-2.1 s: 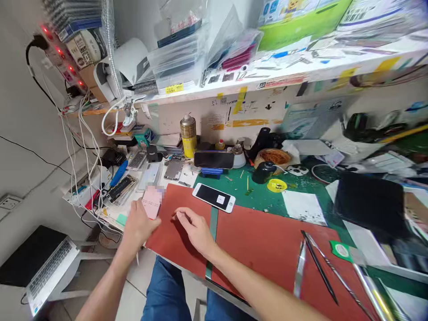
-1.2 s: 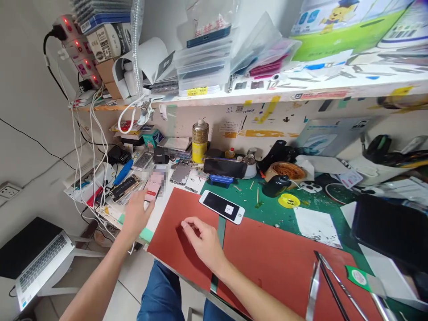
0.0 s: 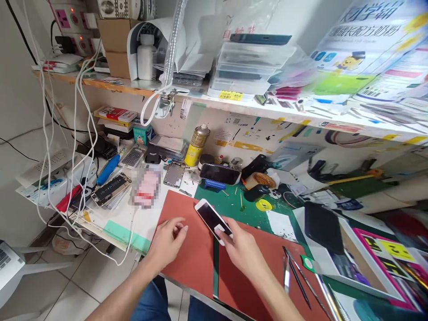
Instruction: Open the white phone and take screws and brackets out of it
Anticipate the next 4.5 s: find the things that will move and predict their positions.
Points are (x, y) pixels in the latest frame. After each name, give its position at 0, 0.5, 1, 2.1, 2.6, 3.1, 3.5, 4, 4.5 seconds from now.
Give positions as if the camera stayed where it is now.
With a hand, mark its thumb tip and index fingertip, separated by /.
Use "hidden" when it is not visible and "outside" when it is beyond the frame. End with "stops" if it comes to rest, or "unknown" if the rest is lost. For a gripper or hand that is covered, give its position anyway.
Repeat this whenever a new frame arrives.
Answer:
white phone: (213, 222) (198, 252) (197, 254) (195, 241) (200, 237) (196, 237) (192, 236) (209, 233) (206, 226)
left hand: (188, 228)/(188, 221) (190, 227)/(195, 213) (196, 232)/(197, 213) (203, 234)/(197, 209) (201, 234)/(194, 212) unknown
right hand: (218, 229)/(216, 224) (203, 260)/(194, 260) (203, 251)/(194, 265) unknown

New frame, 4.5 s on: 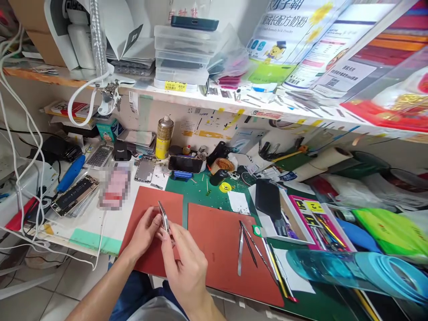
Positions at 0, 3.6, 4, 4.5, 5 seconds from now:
white phone: (165, 223) (158, 217) (160, 218) (161, 219) (163, 221)
small metal pry blade: hidden hidden hidden (304, 88) (373, 33)
left hand: (163, 214)/(164, 213) (170, 220)/(154, 199) unknown
right hand: (169, 237)/(163, 222) (248, 228)/(240, 232) (348, 145)/(318, 151) (300, 53)/(312, 49) (381, 47)/(373, 59)

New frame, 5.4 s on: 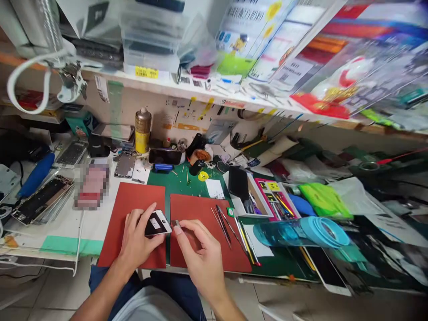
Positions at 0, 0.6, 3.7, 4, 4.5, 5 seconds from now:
white phone: (156, 224) (162, 225) (145, 231) (148, 225) stops
small metal pry blade: (176, 224) (174, 227) (156, 237) (159, 232) stops
left hand: (157, 228)/(155, 204) (161, 228)/(160, 207) (157, 242)/(155, 235) (147, 231)/(151, 225) stops
right hand: (178, 229)/(174, 229) (178, 235)/(172, 226) (158, 246)/(158, 243) (162, 234)/(155, 235) stops

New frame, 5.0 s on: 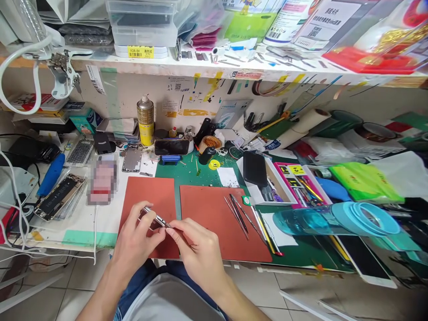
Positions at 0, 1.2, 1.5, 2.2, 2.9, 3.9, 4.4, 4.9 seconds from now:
white phone: (154, 218) (149, 215) (147, 214) (148, 211) (158, 224) (158, 222) (162, 219) (163, 219)
small metal pry blade: (167, 226) (160, 223) (162, 223) (167, 228) (174, 233) (175, 233) (175, 229) (173, 227)
left hand: (156, 222)/(158, 218) (144, 217)/(150, 210) (150, 216)/(144, 207) (153, 215)/(141, 194) (162, 231)/(163, 224) (162, 230)/(162, 221) (161, 228)/(163, 219) (167, 224)/(166, 218)
right hand: (173, 227)/(166, 230) (166, 226)/(158, 227) (168, 223)/(162, 227) (159, 229)/(149, 224) (183, 238)/(173, 236) (184, 240)/(175, 235) (182, 237)/(174, 232) (179, 239)/(169, 231)

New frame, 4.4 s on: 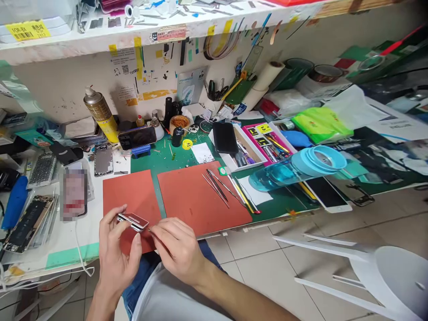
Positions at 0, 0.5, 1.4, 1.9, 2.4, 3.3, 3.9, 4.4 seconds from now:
white phone: (133, 222) (133, 222) (129, 227) (133, 236) (137, 244) (153, 220) (138, 240) (139, 242)
small metal pry blade: (148, 228) (148, 226) (188, 186) outside hidden hidden hidden hidden
left hand: (134, 231)/(133, 222) (140, 225)/(134, 222) (137, 230)/(122, 223) unknown
right hand: (157, 233)/(147, 232) (156, 236)/(145, 231) (194, 183)/(189, 188) outside (145, 222)/(162, 237) (157, 233)/(159, 224) (147, 257)/(147, 237) (149, 258)/(145, 238)

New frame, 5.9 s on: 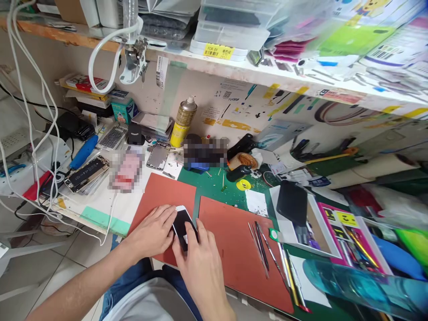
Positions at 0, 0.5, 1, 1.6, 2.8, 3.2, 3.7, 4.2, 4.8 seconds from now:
white phone screen panel: hidden (189, 214) (187, 206) (187, 208) (189, 209) (188, 210) (188, 208) (176, 193) (200, 223)
left hand: (173, 232)/(182, 213) (173, 214)/(185, 207) (177, 209)/(183, 208) (177, 211)/(185, 208) (177, 212)/(186, 208) (177, 212)/(185, 208) (176, 211)/(185, 209) (178, 199)/(178, 212) (184, 204)/(189, 228)
right hand: (180, 236)/(184, 222) (207, 216)/(203, 217) (185, 207)/(188, 210) (190, 209)/(185, 209) (189, 216)/(185, 215) (190, 217)/(186, 216) (189, 217)/(184, 215) (215, 227)/(206, 230) (225, 215)/(212, 218)

